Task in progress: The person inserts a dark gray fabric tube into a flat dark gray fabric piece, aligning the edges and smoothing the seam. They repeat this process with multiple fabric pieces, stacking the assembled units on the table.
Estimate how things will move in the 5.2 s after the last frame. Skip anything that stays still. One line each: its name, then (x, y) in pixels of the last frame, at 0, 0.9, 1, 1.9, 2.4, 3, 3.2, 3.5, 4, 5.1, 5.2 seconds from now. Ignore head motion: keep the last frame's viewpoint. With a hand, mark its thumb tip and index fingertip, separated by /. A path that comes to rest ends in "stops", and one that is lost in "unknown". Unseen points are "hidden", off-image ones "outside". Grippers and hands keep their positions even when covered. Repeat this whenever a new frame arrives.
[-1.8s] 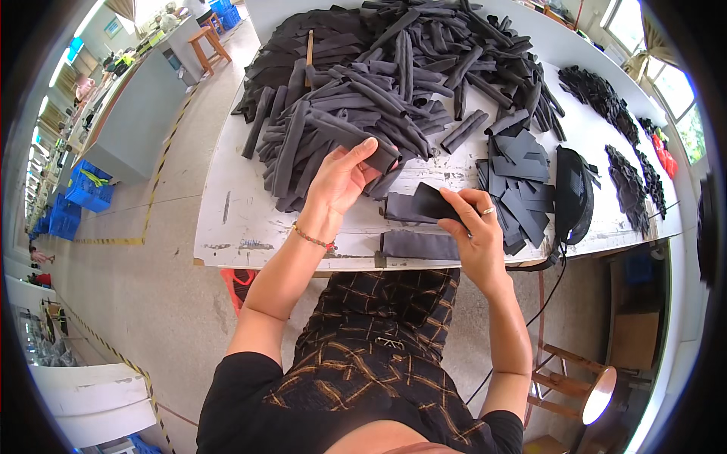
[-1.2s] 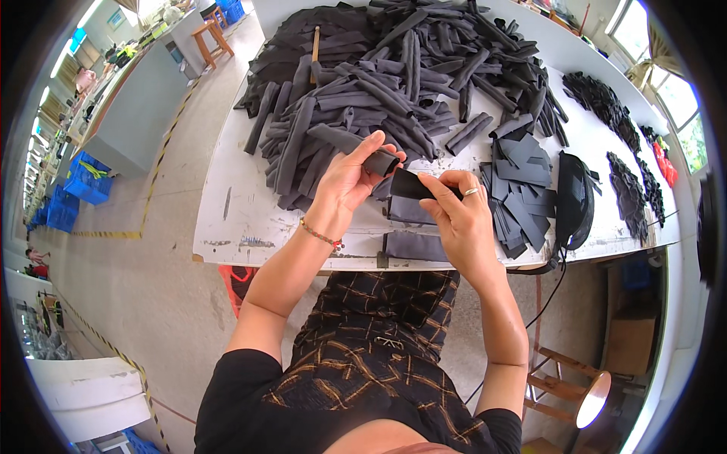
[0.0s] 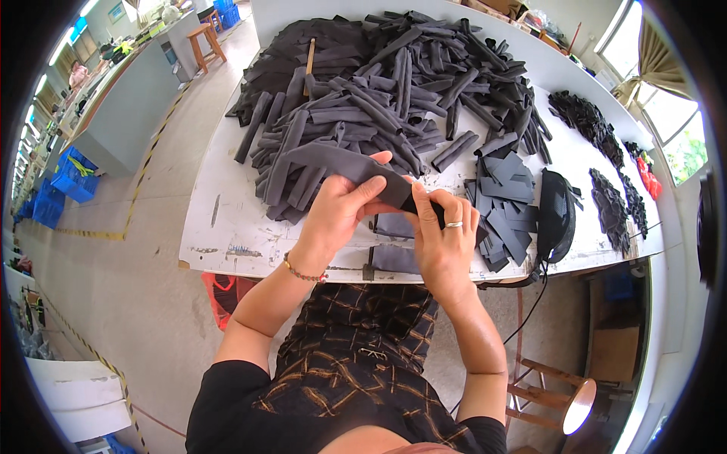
dark gray fabric tube: (350, 167) (328, 168) (327, 170) (355, 179) (351, 180) (357, 192) (357, 192) (355, 191) (362, 184) (415, 260) (416, 258)
flat black insert strip: (423, 205) (387, 203) (391, 216) (406, 224) (414, 228) hidden hidden hidden hidden hidden hidden
left hand: (381, 176)/(389, 157) (376, 179)/(395, 185) (373, 179)/(393, 184) (376, 163)/(397, 165) (376, 152)/(390, 169) (390, 176)/(413, 181) (389, 179)/(413, 185) (392, 184)/(415, 188) (375, 170)/(406, 166) (284, 154)/(293, 152) (290, 157)/(295, 154)
right hand: (415, 218)/(418, 185) (384, 221)/(388, 208) (393, 228)/(399, 212) (416, 238)/(419, 230) (419, 243)/(422, 237) (422, 238)/(427, 235) (419, 235)/(423, 233) (416, 232)/(419, 229) (423, 218)/(434, 221) (457, 256)/(464, 254) (460, 254)/(469, 250)

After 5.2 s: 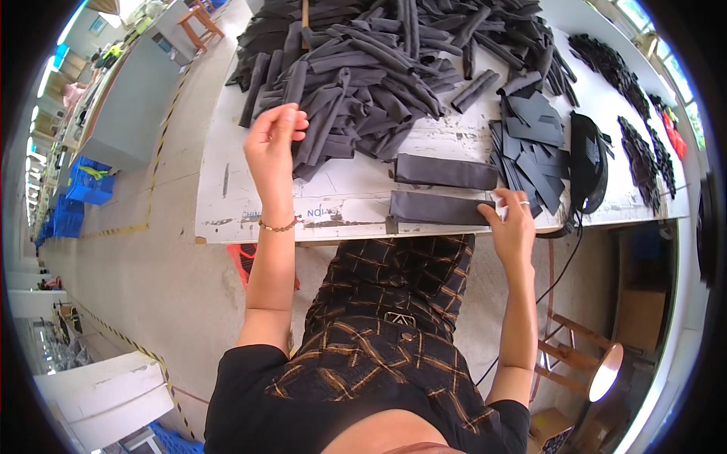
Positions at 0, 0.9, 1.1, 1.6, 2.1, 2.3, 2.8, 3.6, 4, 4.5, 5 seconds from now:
dark gray fabric tube: (319, 125) (347, 122) (378, 101) (386, 108) (397, 116) (392, 117) (370, 114) (384, 129) (383, 138) (385, 132) (356, 127)
flat black insert strip: hidden hidden (556, 162) (459, 179) (450, 152) (461, 152) (437, 164) hidden hidden hidden hidden
left hand: (290, 112)/(296, 108) (339, 121)/(339, 123) (371, 117)/(373, 100) (389, 97)/(401, 102) (410, 107)/(413, 110) (426, 124)/(425, 122) (419, 125)/(438, 129) (400, 117)/(426, 117) (407, 133)/(432, 135) (399, 123)/(431, 123) (360, 112)/(395, 103)
right hand: (490, 202)/(499, 196) (528, 194)/(528, 185) (544, 181)/(546, 164) (460, 198)/(475, 171) (474, 172)/(474, 154) (466, 167)/(468, 148) (435, 179)/(444, 163) (450, 182)/(452, 173) (439, 180)/(439, 174) (443, 179)/(446, 173) (478, 172)/(482, 165)

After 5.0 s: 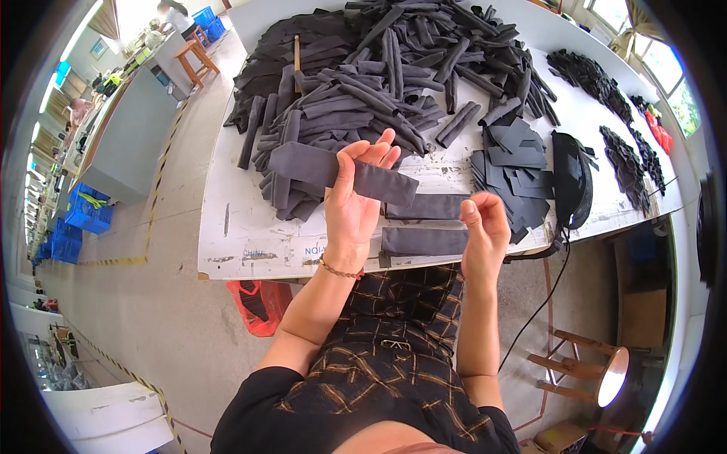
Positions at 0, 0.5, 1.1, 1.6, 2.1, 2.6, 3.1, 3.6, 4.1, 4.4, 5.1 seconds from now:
dark gray fabric tube: (343, 174) (387, 194) (368, 192) (365, 198) (357, 203) (359, 211) (389, 200) (413, 201) (443, 200) stops
dark gray fabric tube: (285, 153) (285, 153) (285, 153) (285, 153) (285, 153) (285, 153) (285, 153) (285, 153) (282, 168) (262, 152) (293, 157)
left hand: (346, 159)/(377, 148) (333, 168)/(347, 161) (354, 177)/(346, 164) (337, 166)/(348, 145) (337, 173)/(349, 157) (354, 193)/(357, 188) (359, 183)/(364, 183) (255, 153)/(256, 153) (269, 170)/(269, 167) (253, 158)/(254, 154) (290, 157)/(306, 144)
right hand: (457, 203)/(461, 197) (436, 212)/(442, 209) (451, 204)/(453, 212) (454, 207)/(456, 215) (454, 211)/(457, 218) (447, 214)/(453, 219) (459, 196)/(459, 199) (473, 198)/(473, 200) (518, 206)/(522, 201) (494, 180)/(503, 176) (518, 214)/(515, 207)

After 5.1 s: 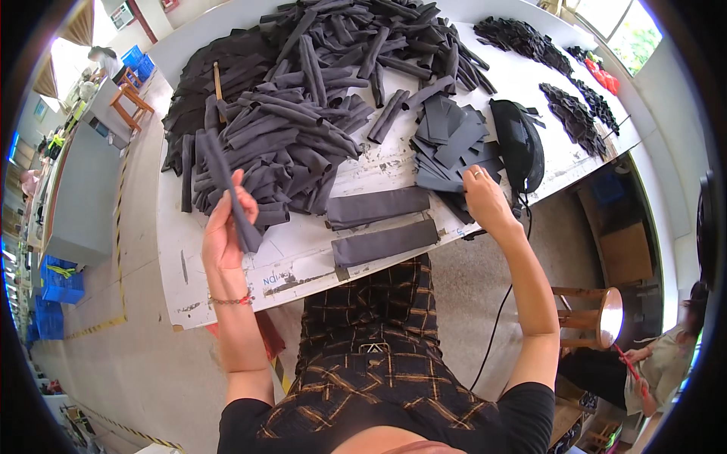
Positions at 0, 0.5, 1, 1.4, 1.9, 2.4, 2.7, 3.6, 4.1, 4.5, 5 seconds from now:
dark gray fabric tube: (229, 191) (343, 186) (345, 178) (311, 173) (328, 184) (297, 199) (292, 201) (316, 204) (312, 202) (342, 209) (344, 203)
flat black insert strip: (445, 180) (435, 171) (390, 186) (414, 204) (397, 202) (374, 217) (369, 216) hidden hidden hidden hidden
left hand: (226, 192)/(241, 173) (361, 186)/(364, 173) (357, 172)/(364, 169) (325, 168)/(326, 152) (346, 179)/(346, 157) (363, 187)/(374, 177) (340, 185)/(349, 183) (344, 194)/(367, 186) (317, 186)/(348, 168) (288, 197)/(297, 188) (289, 193)/(292, 191)
right hand: (471, 193)/(466, 187) (445, 195)/(455, 168) (399, 209)/(405, 186) (416, 224)/(413, 194) (417, 219)/(399, 194) (369, 227)/(375, 204) (375, 232)/(379, 212) (376, 225)/(376, 221) (390, 208)/(395, 201) (393, 216)/(403, 212) (395, 209)/(400, 195)

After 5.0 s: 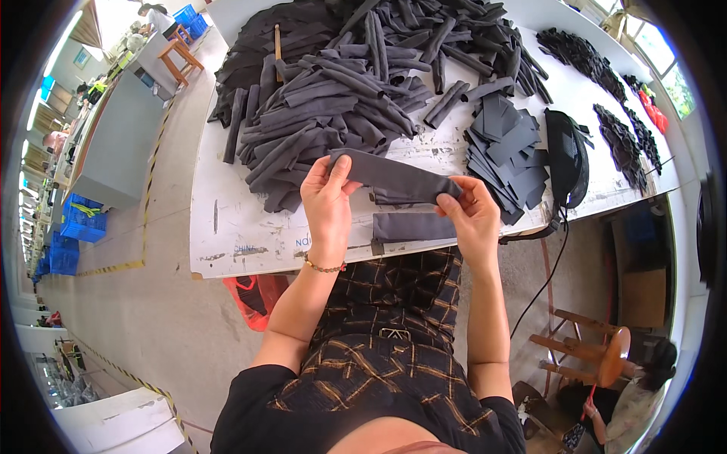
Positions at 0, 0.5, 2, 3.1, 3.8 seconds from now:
dark gray fabric tube: (394, 177) (421, 179) (405, 189) stops
dark gray fabric tube: (281, 160) (281, 160) (289, 154) (258, 171) (310, 163)
flat black insert strip: hidden hidden hidden (411, 193) (386, 188)
left hand: (340, 158)/(344, 156) (376, 166)/(373, 167) (270, 166)/(270, 152) (266, 170)/(254, 167) (323, 156)/(336, 151)
right hand: (443, 194)/(450, 181) (477, 178)/(475, 169) (512, 160)/(505, 146) (414, 215)/(415, 178) (399, 205)/(386, 183)

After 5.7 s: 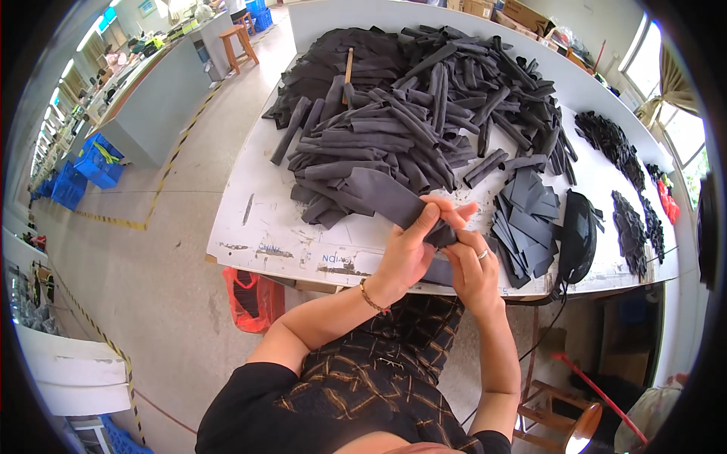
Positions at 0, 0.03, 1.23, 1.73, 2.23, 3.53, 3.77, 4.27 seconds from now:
dark gray fabric tube: (398, 202) (399, 202) (426, 223) (430, 227) (437, 227) (451, 239) stops
left hand: (428, 203)/(447, 205) (429, 205)/(448, 208) (410, 198)/(425, 189) (396, 196)/(407, 189) (401, 193)/(408, 191) (334, 164)/(333, 161) (340, 185)/(341, 176) (304, 157)/(302, 152)
right hand: (446, 251)/(452, 247) (445, 251)/(451, 247) (458, 246)/(468, 243) (487, 242)/(475, 240) (479, 244)/(479, 249) (532, 212)/(532, 212) (516, 181)/(526, 185) (497, 194)/(503, 190)

